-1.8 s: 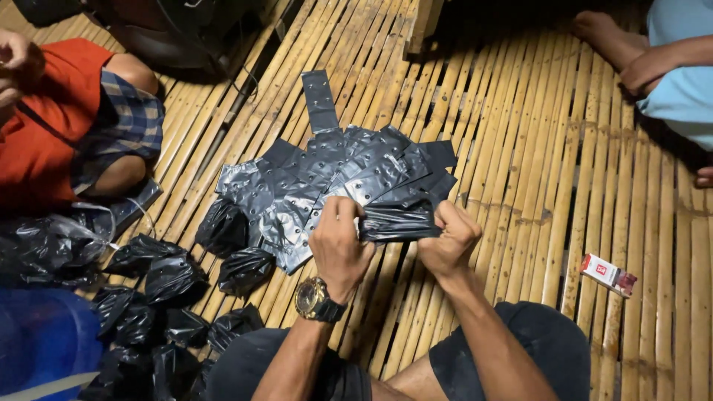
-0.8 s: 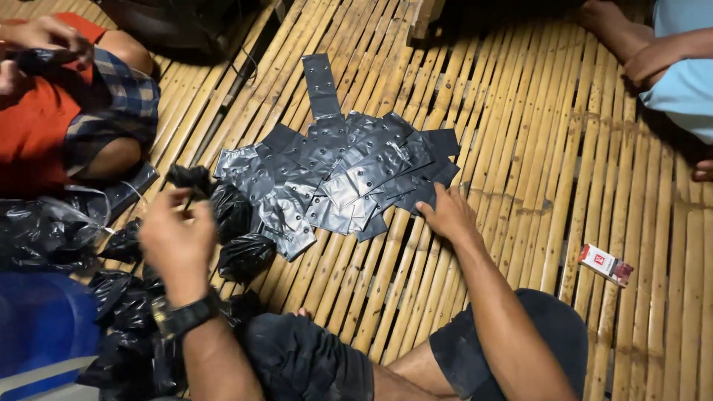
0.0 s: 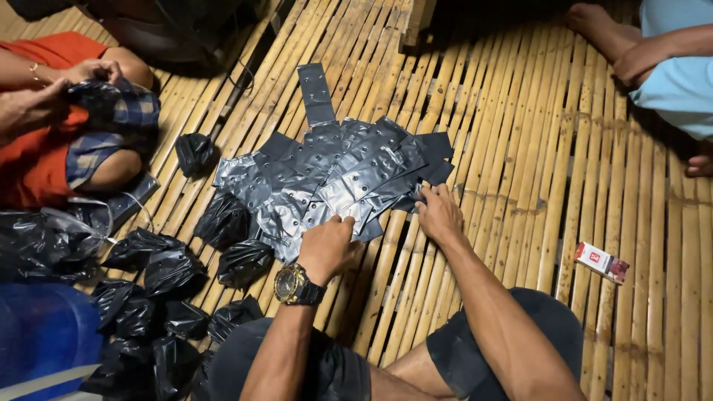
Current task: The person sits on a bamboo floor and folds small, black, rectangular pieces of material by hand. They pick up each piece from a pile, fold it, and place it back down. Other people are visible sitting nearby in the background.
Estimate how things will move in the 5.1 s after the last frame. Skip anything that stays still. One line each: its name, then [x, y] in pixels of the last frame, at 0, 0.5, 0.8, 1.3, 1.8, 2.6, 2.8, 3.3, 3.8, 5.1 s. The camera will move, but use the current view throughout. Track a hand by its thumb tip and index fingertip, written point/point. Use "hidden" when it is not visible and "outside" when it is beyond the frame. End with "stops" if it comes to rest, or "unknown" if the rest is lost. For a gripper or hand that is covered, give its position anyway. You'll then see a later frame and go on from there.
small black plastic bag: [412, 198] [411, 206] [394, 225] [392, 198] [389, 209] [391, 205] [398, 201] [378, 201] [400, 206] [395, 219]
left hand: [353, 246]/[347, 230] [383, 236]/[378, 207] [386, 212]/[385, 215] [387, 213]/[377, 210] [398, 223]/[385, 221] [385, 209]/[377, 213] [384, 208]/[376, 213] [387, 214]/[359, 192] [372, 229]/[369, 230] [365, 215]/[372, 193]
right hand: [418, 205]/[421, 197] [426, 192]/[429, 202] [419, 184]/[408, 197] [405, 194]/[418, 188] [397, 208]/[396, 214] [410, 205]/[410, 207] [415, 199]/[419, 193] [410, 212]/[403, 205] [417, 208]/[427, 206] [414, 205]/[417, 222]

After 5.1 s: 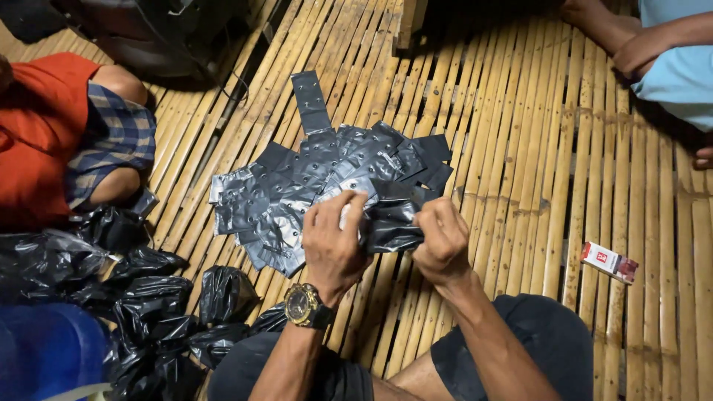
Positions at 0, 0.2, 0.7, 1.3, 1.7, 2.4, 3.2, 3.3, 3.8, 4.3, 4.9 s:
small black plastic bag: [392, 224] [397, 216] [388, 226] [388, 219] [389, 214] [385, 215] [221, 223] [212, 224] hidden hidden hidden
small black plastic bag: hidden hidden hidden hidden hidden hidden [422, 201] [422, 201] [417, 201] [399, 216] [396, 216]
small black plastic bag: hidden hidden hidden hidden hidden hidden hidden hidden [416, 204] [404, 217] [402, 218]
left hand: [363, 220]/[368, 198] [382, 226]/[377, 231] [365, 215]/[370, 205] [368, 221]/[352, 226] [356, 211]/[343, 220] [358, 228]/[356, 198] [255, 232]/[234, 219] [298, 241]/[282, 223] [373, 254]/[367, 229] [386, 225]/[393, 220] [398, 226]/[380, 231]
right hand: [412, 209]/[415, 226] [392, 213]/[409, 205] [401, 211]/[408, 220] [391, 221]/[410, 201] [426, 218]/[431, 204] [412, 223]/[406, 201] [433, 208]/[447, 190] [428, 209]/[444, 189] [428, 199]/[434, 199] [416, 206]/[412, 214] [413, 207]/[416, 198]

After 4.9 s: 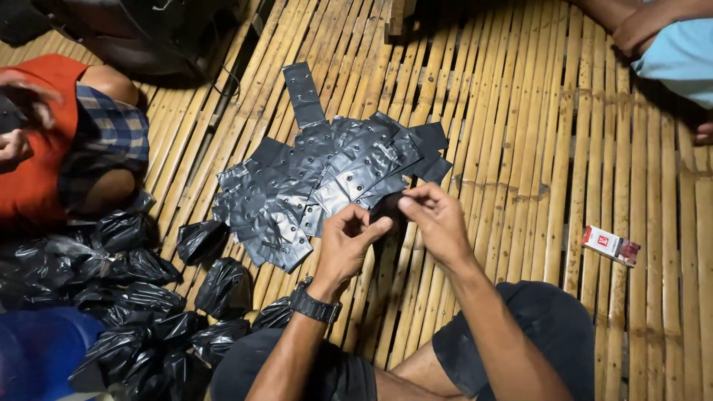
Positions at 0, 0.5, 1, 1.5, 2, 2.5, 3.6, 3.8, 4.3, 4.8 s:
small black plastic bag: [387, 212] [366, 212] [364, 209] [381, 213] [384, 222] [378, 212] [387, 206] [375, 219] [384, 208] [379, 222]
small black plastic bag: [391, 214] [415, 212] [421, 182] stops
left hand: [389, 222]/[372, 228] [372, 222]/[366, 224] [383, 227]/[369, 241] [396, 233]/[371, 240] [385, 224]/[381, 220] [380, 223]/[377, 218] [390, 223]/[377, 206] [366, 220]/[358, 212] [358, 225]/[352, 231] [370, 236]/[360, 241]
right hand: [404, 202]/[407, 193] [407, 192]/[415, 179] [376, 216]/[375, 214] [393, 201]/[392, 216] [390, 204]/[390, 220] [387, 211]/[383, 213] [410, 198]/[408, 201] [391, 210]/[391, 214] [423, 218]/[423, 219] [386, 220]/[393, 219]

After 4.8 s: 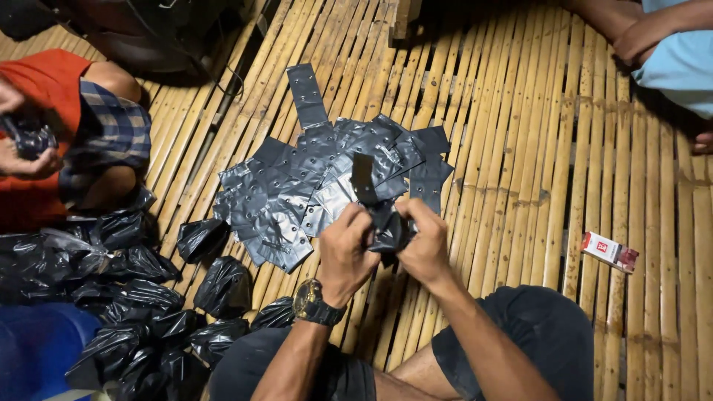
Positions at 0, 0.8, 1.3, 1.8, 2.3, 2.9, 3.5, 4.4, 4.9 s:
small black plastic bag: [384, 221] [389, 215] [388, 222] [382, 235] [382, 215] [235, 239] [205, 233] [225, 228] [225, 228]
small black plastic bag: [424, 184] [424, 184] [424, 184] [424, 184] [424, 184] [424, 184] [448, 204] hidden [395, 255]
left hand: [374, 235]/[364, 239] [347, 224]/[352, 204] [356, 216]/[350, 228] [362, 217]/[362, 219] [340, 223]/[339, 191] [209, 251]/[196, 229] [173, 239]/[159, 241] [376, 232]/[380, 235] [364, 223]/[361, 228]
right hand: [391, 219]/[399, 218] [424, 211]/[423, 233] [409, 203]/[422, 220] [395, 239]/[383, 226] [416, 220]/[412, 200] [419, 235]/[436, 219] [439, 229]/[436, 220] [462, 200]/[466, 195] [377, 243]/[380, 232]

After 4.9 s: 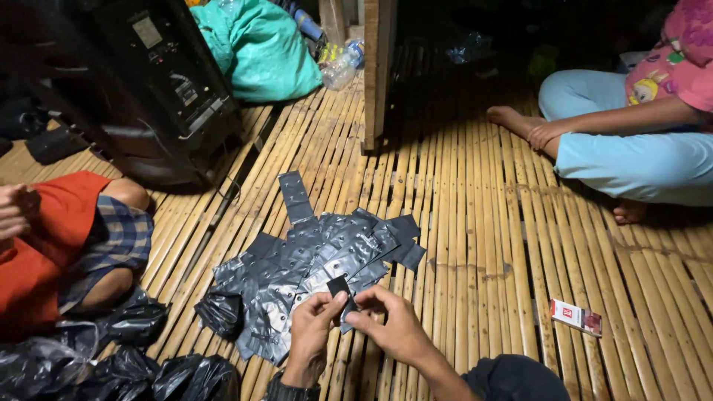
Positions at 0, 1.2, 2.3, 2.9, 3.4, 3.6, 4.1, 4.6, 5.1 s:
small black plastic bag: [343, 299] [327, 305] [345, 303] [352, 290] [368, 297] [362, 300] [365, 295] [360, 305] [359, 303]
left hand: [341, 298]/[339, 304] [358, 294]/[347, 308] [350, 299]/[339, 288] [348, 307]/[343, 276] [351, 311]/[350, 312] [356, 323]/[353, 285] [346, 308]/[339, 312] [339, 299]/[329, 315] [331, 294]/[336, 300]
right hand: [354, 316]/[357, 305] [359, 302]/[354, 304] [374, 297]/[369, 294] [393, 286]/[383, 276] [395, 282]/[398, 289] [378, 290]/[382, 301] [394, 283]/[405, 287] [387, 287]/[394, 296] [380, 294]/[377, 280]

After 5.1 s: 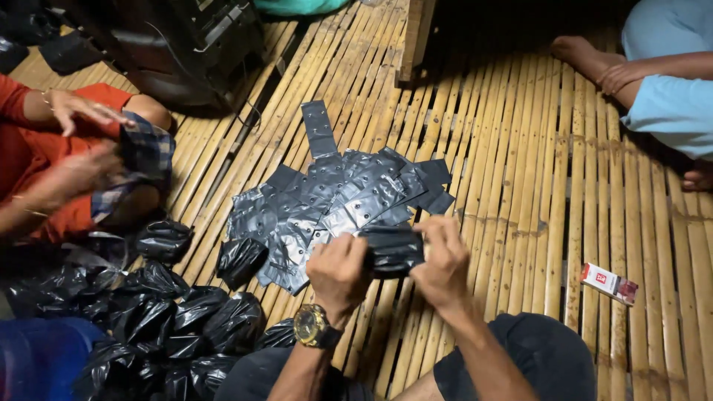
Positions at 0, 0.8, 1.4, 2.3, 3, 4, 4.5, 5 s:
small black plastic bag: [391, 251] [205, 248] [194, 199] stops
small black plastic bag: hidden [369, 251] [346, 222] [369, 217] [376, 213] [370, 276] [380, 248] [387, 243]
left hand: [361, 239]/[365, 245] [180, 271]/[152, 262] [321, 269]/[306, 256] [347, 268]/[334, 256] [367, 235]/[352, 244] [383, 246]/[374, 244] [388, 258]/[367, 218] [372, 245]/[362, 209]
right hand: [410, 244]/[410, 230] [373, 271]/[377, 257] [356, 226]/[359, 219] [382, 226]/[381, 208] [398, 223]/[397, 223] [391, 248]/[386, 248] [388, 244]/[387, 243] [403, 237]/[401, 240]

